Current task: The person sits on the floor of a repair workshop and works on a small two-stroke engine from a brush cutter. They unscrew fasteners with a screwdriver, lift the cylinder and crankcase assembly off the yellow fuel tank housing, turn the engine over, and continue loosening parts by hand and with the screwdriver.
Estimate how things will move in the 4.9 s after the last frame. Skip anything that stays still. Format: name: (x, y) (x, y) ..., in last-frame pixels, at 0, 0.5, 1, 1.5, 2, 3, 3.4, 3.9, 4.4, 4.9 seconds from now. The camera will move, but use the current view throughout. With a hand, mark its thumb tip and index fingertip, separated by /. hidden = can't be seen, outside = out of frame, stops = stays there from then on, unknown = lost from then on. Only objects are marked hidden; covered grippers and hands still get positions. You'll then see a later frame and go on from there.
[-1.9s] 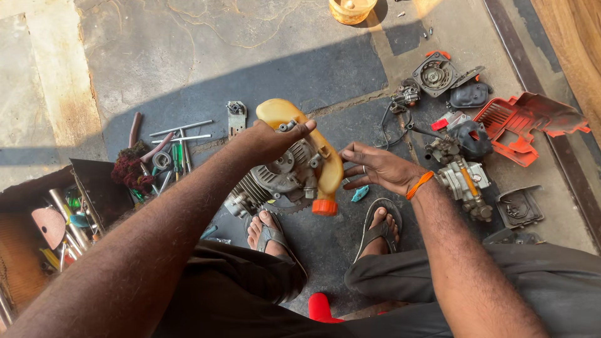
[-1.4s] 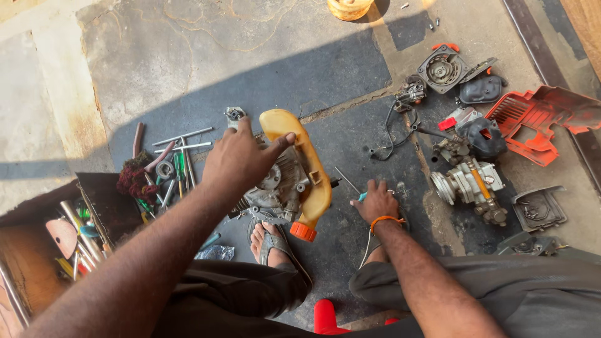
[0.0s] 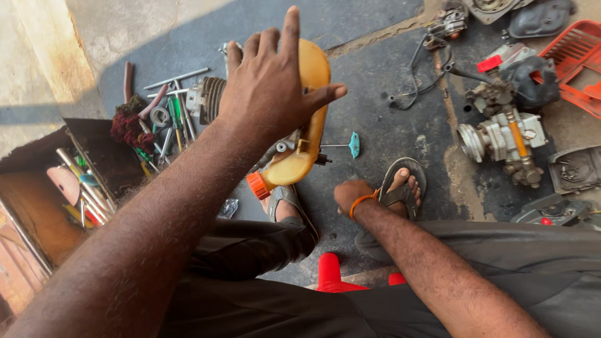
grey metal engine block with finned cylinder: (261, 127) (261, 127) (261, 127) (261, 127) (275, 134) (269, 120) stops
yellow fuel tank with orange cap: (309, 122) (309, 122) (309, 122) (309, 122) (327, 126) stops
teal T-handle screwdriver: (345, 145) (345, 145) (345, 145) (355, 146) (418, 101) (394, 102) (395, 101) (394, 104) (388, 109) (395, 109)
left hand: (341, 97)/(286, 11) (232, 6)/outside (281, 82)/(246, 17) (307, 77)/(277, 22) (348, 109)/(295, 45) (349, 103)/(314, 19) (350, 104)/(312, 19) (350, 103)/(311, 20) (354, 106)/(305, 28) (353, 106)/(304, 32)
right hand: (340, 209)/(344, 201) (334, 220)/(332, 215) (380, 126)/(385, 120) (358, 157)/(360, 145) (409, 90)/(406, 89) (404, 82)/(393, 88) (405, 85)/(394, 91) (406, 96)/(395, 108) (396, 91)/(397, 111) (396, 101)/(397, 107)

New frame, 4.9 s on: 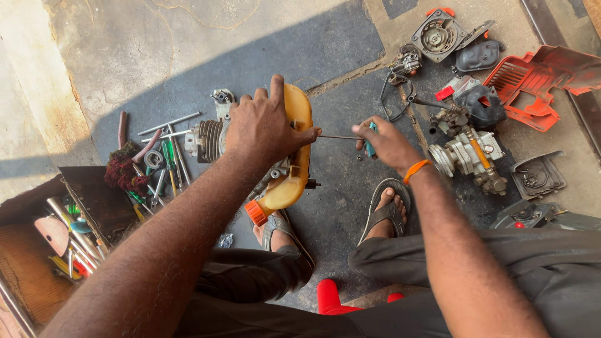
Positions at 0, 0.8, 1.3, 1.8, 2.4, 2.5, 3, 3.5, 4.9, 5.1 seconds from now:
grey metal engine block with finned cylinder: (248, 156) (242, 146) (240, 146) (245, 151) (248, 144) stops
teal T-handle screwdriver: (351, 138) (355, 138) (353, 139) (353, 138) (395, 123) (369, 150) (328, 187) stops
left hand: (318, 138)/(272, 83) (324, 136)/(277, 74) (325, 134)/(281, 66) (317, 136)/(280, 72) (237, 121)/(203, 69) (237, 120)/(207, 72) (221, 102)/(193, 58) (216, 102)/(189, 65) (211, 102)/(183, 69) (211, 104)/(183, 71)
right hand: (357, 130)/(360, 135) (383, 136)/(373, 128) (379, 134)/(371, 134) (371, 148)/(374, 135) (394, 123)/(390, 122) (376, 136)/(374, 135) (325, 126)/(323, 145) (312, 136)/(310, 139) (312, 129)/(313, 141) (319, 127)/(315, 140)

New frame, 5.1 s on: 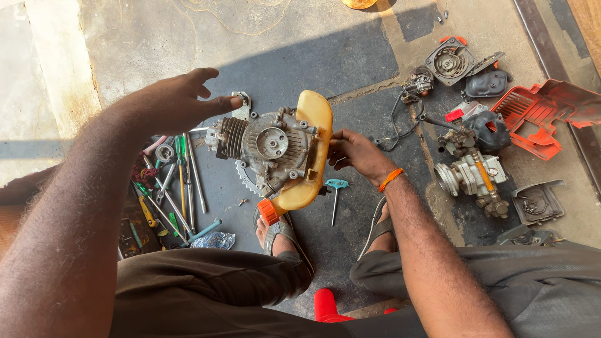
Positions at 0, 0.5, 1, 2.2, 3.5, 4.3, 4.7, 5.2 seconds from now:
left hand: (238, 104)/(212, 72) (239, 106)/(214, 73) (242, 106)/(217, 73) (270, 157)/(246, 100) (270, 157)/(248, 106) (274, 157)/(248, 107) stops

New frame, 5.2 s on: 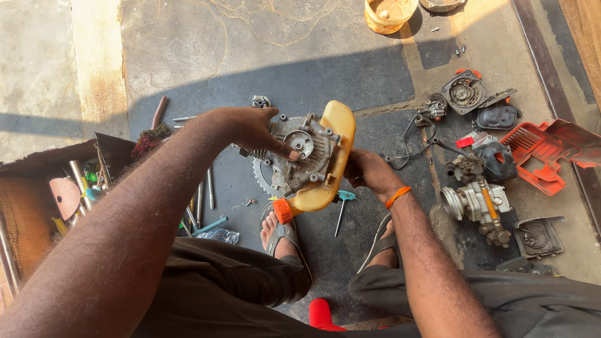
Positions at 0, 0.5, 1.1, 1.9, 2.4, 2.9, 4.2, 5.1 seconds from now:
grey metal engine block with finned cylinder: (296, 152) (297, 150) (299, 150) (297, 150) (298, 149) (285, 143) stops
yellow fuel tank with orange cap: (336, 160) (337, 159) (340, 158) (340, 158) (342, 156) (341, 159) (338, 177) (336, 175)
left hand: (294, 160)/(272, 111) (295, 160)/(274, 112) (298, 159)/(274, 111) (295, 158)/(272, 112) (296, 157)/(273, 108) (374, 131)/(342, 100) (352, 137)/(331, 105) (350, 140)/(323, 106)
right hand: (348, 147)/(342, 162) (349, 149)/(343, 160) (353, 152)/(347, 155) (345, 171)/(341, 183) (336, 188)/(333, 185) (343, 191)/(342, 189) (337, 191)/(334, 187) (337, 190)/(334, 192)

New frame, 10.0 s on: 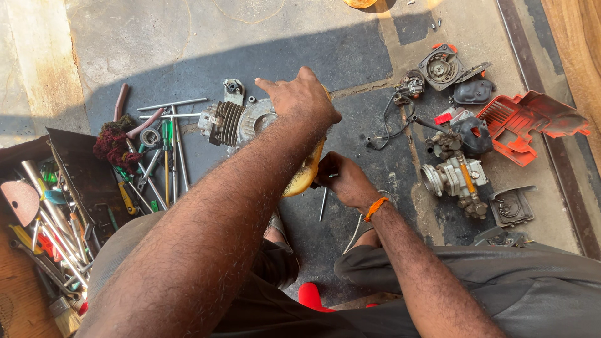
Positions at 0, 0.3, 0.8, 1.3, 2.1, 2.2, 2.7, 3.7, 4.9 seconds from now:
grey metal engine block with finned cylinder: (252, 125) (252, 124) (252, 124) (253, 124) (252, 124) (251, 124) (251, 124) (282, 147) (260, 132)
yellow fuel tank with orange cap: (314, 158) (315, 157) (315, 156) (315, 156) (314, 156) (313, 156) (312, 157) (321, 147) (346, 116)
rusty metal tank bracket: hidden hidden hidden hidden (345, 168) (357, 172) (366, 171) stops
left hand: (330, 120)/(297, 85) (327, 119)/(297, 85) (328, 119)/(297, 86) (329, 119)/(297, 85) (332, 121)/(298, 83) (332, 121)/(297, 84) (333, 121)/(298, 83) (341, 102)/(304, 85) (222, 33)/outside
right hand: (313, 175)/(317, 173) (315, 175)/(316, 177) (313, 176)/(314, 176) (313, 179)/(315, 176) (353, 175)/(355, 172) (358, 178)/(360, 174) (379, 178)/(382, 179) (308, 172)/(319, 129) (351, 127)/(361, 119)

